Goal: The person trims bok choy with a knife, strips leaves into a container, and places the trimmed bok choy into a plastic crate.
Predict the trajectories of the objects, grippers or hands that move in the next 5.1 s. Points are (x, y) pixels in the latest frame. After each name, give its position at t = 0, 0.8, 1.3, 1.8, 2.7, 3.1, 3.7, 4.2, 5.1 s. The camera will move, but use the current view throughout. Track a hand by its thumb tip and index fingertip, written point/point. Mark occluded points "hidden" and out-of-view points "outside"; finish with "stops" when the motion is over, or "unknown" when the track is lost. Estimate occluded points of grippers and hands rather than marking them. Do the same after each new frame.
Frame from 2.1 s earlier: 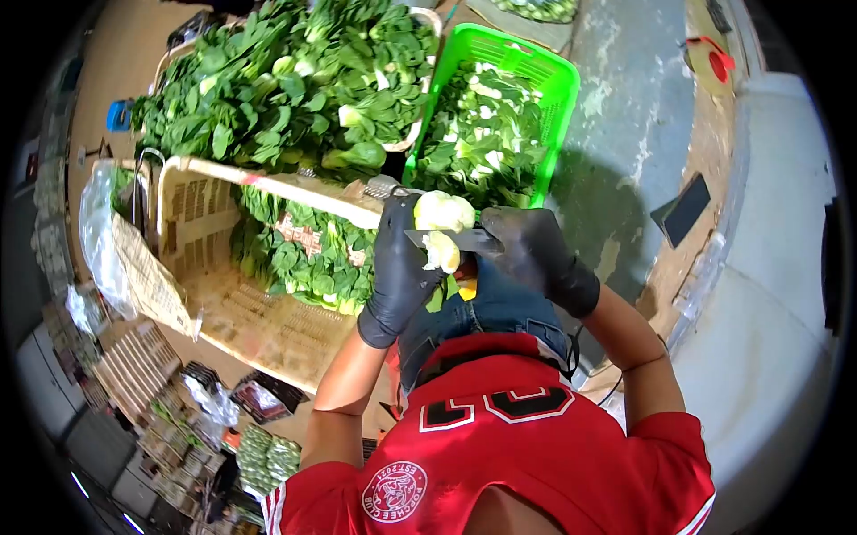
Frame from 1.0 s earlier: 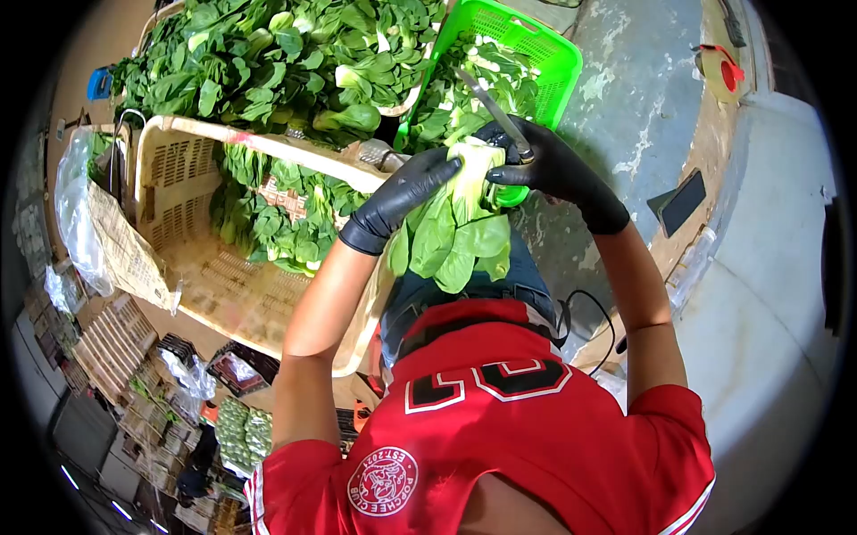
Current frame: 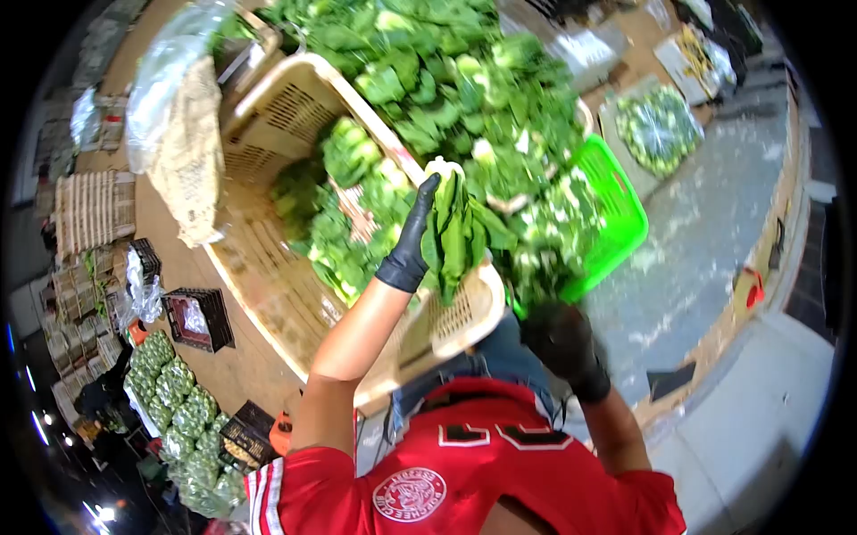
steel knife: (589, 274) (572, 297) (571, 310) (569, 330) (631, 279) (601, 265) (580, 292) (554, 321) (573, 282)
bok choy head: hidden (348, 142) (371, 226) (570, 322) (420, 114) hidden hidden hidden hidden
bok choy head: hidden hidden (345, 147) (345, 147) (345, 147) (345, 147) (374, 211) (545, 325) (519, 287)
left hand: (426, 173)/(445, 163) (364, 152)/(365, 139) (392, 243)/(363, 208) (566, 351)/(568, 298) (395, 74)/(418, 80) (331, 130)/(328, 121) (387, 226)/(371, 196) (541, 339)/(538, 302) (500, 241)/(517, 240)
right hand: (525, 327)/(533, 317) (563, 308)/(563, 300) (512, 295)/(521, 299) (580, 331)/(588, 329) (616, 295)/(618, 282) (586, 284)/(597, 272) (514, 278)/(520, 285) (561, 326)/(571, 325) (576, 288)/(580, 267)

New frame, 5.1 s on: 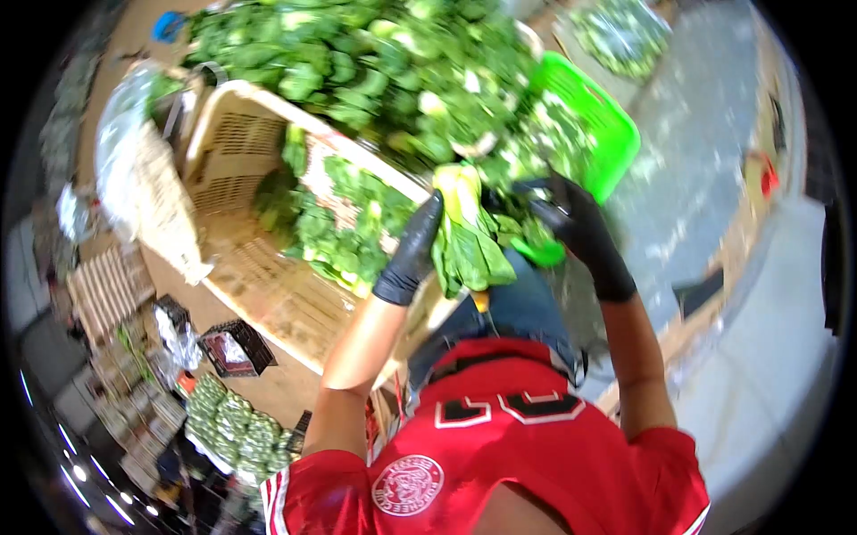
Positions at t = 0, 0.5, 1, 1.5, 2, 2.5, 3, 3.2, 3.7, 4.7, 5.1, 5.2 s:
steel knife: (545, 206) (551, 184) (544, 223) (424, 246) (586, 243) (611, 239) (612, 185) (610, 168) (578, 197) (487, 272) (613, 217) (604, 203)
bok choy head: (295, 148) (295, 148) (298, 137) (410, 226) (535, 257) (572, 301) (536, 241) (355, 111) hidden hidden hidden hidden
bok choy head: hidden hidden hidden hidden hidden hidden hidden hidden (334, 161) (467, 248) (566, 243) (575, 244)
left hand: (428, 185)/(456, 179) (251, 133)/(245, 128) (305, 140)/(291, 133) (422, 250)/(385, 215) (552, 281)/(535, 236) (584, 277)/(576, 256) (536, 226)/(548, 221) (325, 97)/(358, 84) (343, 163)/(334, 153) (479, 263)/(457, 228) (565, 241)/(560, 216) (568, 239)/(566, 214)
right hand: (533, 210)/(534, 186) (540, 198)/(533, 206) (531, 235)/(530, 244) (445, 240)/(449, 231) (577, 253)/(580, 247) (595, 284)/(595, 245) (593, 199)/(588, 206) (589, 183)/(582, 191) (561, 218)/(571, 199) (508, 258)/(515, 251) (590, 240)/(595, 224) (584, 240)/(594, 215)

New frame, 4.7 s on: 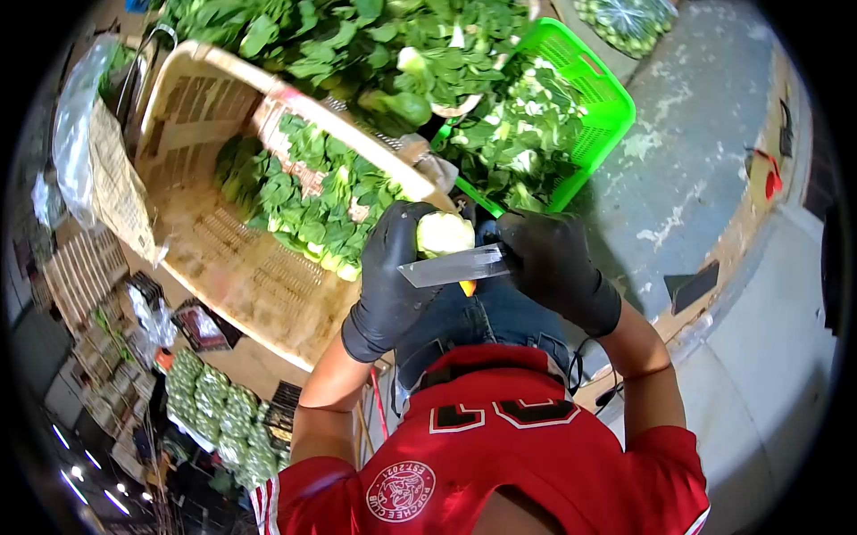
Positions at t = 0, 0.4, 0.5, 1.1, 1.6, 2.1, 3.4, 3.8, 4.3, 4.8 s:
steel knife: (469, 265) (620, 203) (616, 189) (611, 164) (569, 211) (424, 262) (610, 162) (591, 149) (578, 203) (563, 206)
bok choy head: (445, 235) (567, 232) (576, 235) hidden hidden hidden hidden hidden hidden hidden
bok choy head: hidden hidden hidden (274, 142) (310, 127) (394, 234) (552, 228) outside hidden hidden
bok choy head: hidden hidden hidden hidden hidden hidden hidden hidden (330, 143) (322, 164)
left hand: (458, 254)/(432, 211) (567, 232)/(561, 199) (570, 229)/(567, 196) (150, 47)/(164, 35) (329, 130)/(312, 118) (414, 264)/(370, 201) (569, 192)/(572, 192) (164, 26)/(208, 4) (337, 144)/(331, 136) (340, 174)/(316, 148)
right hand: (495, 248)/(505, 240) (593, 229)/(598, 210) (589, 231)/(602, 201) (594, 185)/(594, 175) (559, 221)/(558, 222) (451, 256)/(460, 246) (593, 196)/(584, 193) (578, 168)/(559, 172) (568, 211)/(557, 218) (546, 224)/(540, 227)

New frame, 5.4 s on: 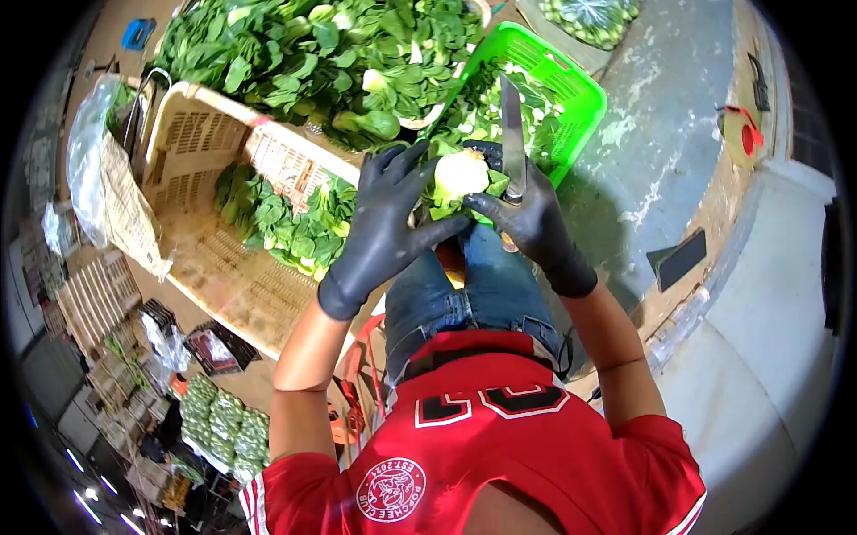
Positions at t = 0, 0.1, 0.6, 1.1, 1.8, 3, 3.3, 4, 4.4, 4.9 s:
steel knife: (513, 147) (549, 147) (560, 206) (610, 171) (622, 170) (595, 164) (559, 155) (526, 187) (511, 208) (408, 234)
bok choy head: (462, 181) (495, 175) (547, 185) (569, 193) (582, 237) (492, 157) (461, 155) hidden hidden hidden
bok choy head: hidden hidden hidden hidden hidden hidden hidden (300, 205) (313, 203) (328, 214)
left hand: (457, 219)/(437, 156) (497, 214)/(480, 147) (556, 218)/(545, 171) (572, 209)/(562, 167) (566, 183)/(554, 157) (454, 156)/(465, 148) (429, 162)/(435, 152) (279, 162)/(277, 155) (325, 197)/(316, 181) (358, 228)/(332, 197)
right hand: (470, 203)/(482, 150) (501, 200)/(512, 153) (578, 216)/(590, 205) (575, 212)/(594, 178) (603, 202)/(593, 200) (558, 193)/(566, 181) (532, 197)/(543, 181) (515, 207)/(511, 210) (501, 223)/(499, 229) (413, 234)/(426, 221)

